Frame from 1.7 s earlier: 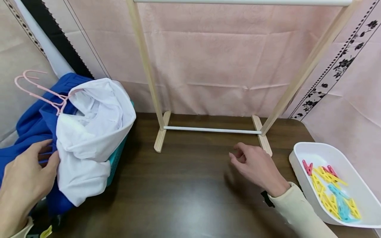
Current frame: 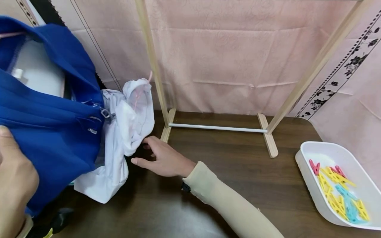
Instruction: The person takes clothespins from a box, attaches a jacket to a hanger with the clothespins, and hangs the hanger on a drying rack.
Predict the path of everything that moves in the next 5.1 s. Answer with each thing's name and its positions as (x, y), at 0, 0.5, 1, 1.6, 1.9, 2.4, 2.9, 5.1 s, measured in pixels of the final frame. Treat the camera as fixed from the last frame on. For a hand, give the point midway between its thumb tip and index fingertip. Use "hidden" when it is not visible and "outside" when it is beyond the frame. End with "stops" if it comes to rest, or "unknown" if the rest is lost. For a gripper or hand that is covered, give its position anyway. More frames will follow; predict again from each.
blue jacket: hidden (62, 124) (64, 134) (74, 130) (78, 129) (79, 129) (80, 129) (173, 109)
pink jacket hanger: hidden (43, 51) (111, 70) (114, 63) (116, 63) (114, 63) (106, 65) (305, 62)
right hand: (135, 152) (124, 146) (107, 132) (118, 131) (119, 127) (118, 129) (110, 129) (247, 133)

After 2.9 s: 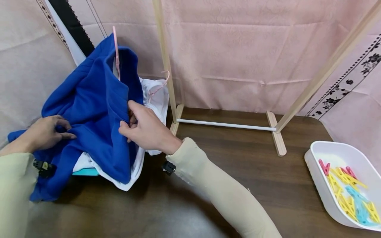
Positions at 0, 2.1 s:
blue jacket: (92, 122) (181, 104)
pink jacket hanger: (117, 59) (326, 58)
right hand: (121, 123) (258, 131)

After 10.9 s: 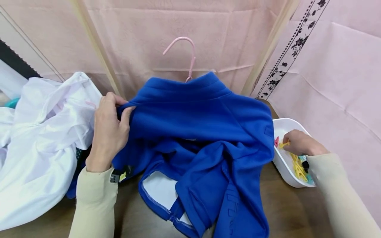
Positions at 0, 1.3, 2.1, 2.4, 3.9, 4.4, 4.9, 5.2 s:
pink jacket hanger: (191, 70) (195, 75) (196, 76) (199, 76) (198, 73) (212, 79) (221, 86) (226, 88)
yellow clothespin: (284, 145) (256, 100) (252, 98) (250, 99) (256, 105) stops
yellow clothespin: hidden hidden hidden hidden (285, 151) (292, 109) (218, 103) (213, 103)
left hand: (128, 104) (128, 105) (129, 105) (130, 105) (134, 104) (144, 106) (152, 111) (153, 112)
right hand: (283, 148) (260, 95) (260, 93) (255, 97) (282, 152) (288, 112) (221, 104) (215, 103)

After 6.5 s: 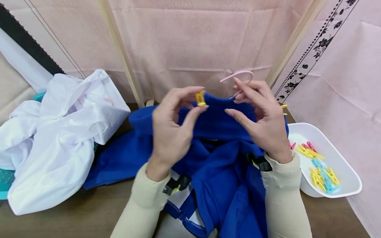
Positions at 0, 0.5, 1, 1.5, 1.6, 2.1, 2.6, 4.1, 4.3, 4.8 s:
blue jacket: (210, 157) (209, 157) (209, 156) (208, 157) (209, 157) (211, 155) (212, 158) (165, 138) (143, 121) (151, 121)
pink jacket hanger: (239, 93) (245, 92) (248, 90) (246, 91) (247, 92) (242, 86) (244, 100) outside outside (169, 17)
yellow clothespin: (201, 99) (152, 108) (151, 111) (215, 30) stops
left hand: (200, 98) (149, 104) (150, 107) (161, 103) (163, 105) (160, 103) (156, 100) (128, 131) (95, 107) (80, 99)
right hand: (230, 97) (241, 92) (244, 90) (243, 92) (242, 92) (264, 106) (264, 132) (148, 49) (121, 23) (131, 60)

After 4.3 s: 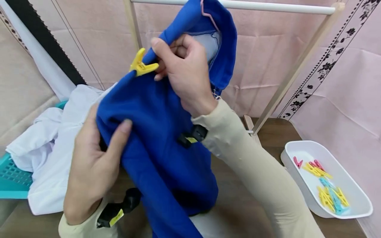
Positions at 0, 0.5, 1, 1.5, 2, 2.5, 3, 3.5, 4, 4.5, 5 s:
blue jacket: (167, 129) (168, 130) (173, 129) (172, 126) (175, 118) (175, 113) (175, 110) stops
pink jacket hanger: (204, 12) (187, 40) (192, 40) stops
white shirt: (63, 145) (63, 145) (63, 145) (63, 145) (63, 145) (63, 145) (63, 145) (63, 145) (63, 145) (63, 145) (73, 137)
left hand: (127, 115) (107, 108) (146, 134) (161, 149) (161, 130) (171, 144) (175, 133) (181, 145) (178, 139) (119, 135) (94, 151)
right hand: (156, 47) (155, 75) (214, 118) (210, 114) (200, 116) (189, 143) (190, 131) (187, 144) (189, 138) (193, 142) (182, 143)

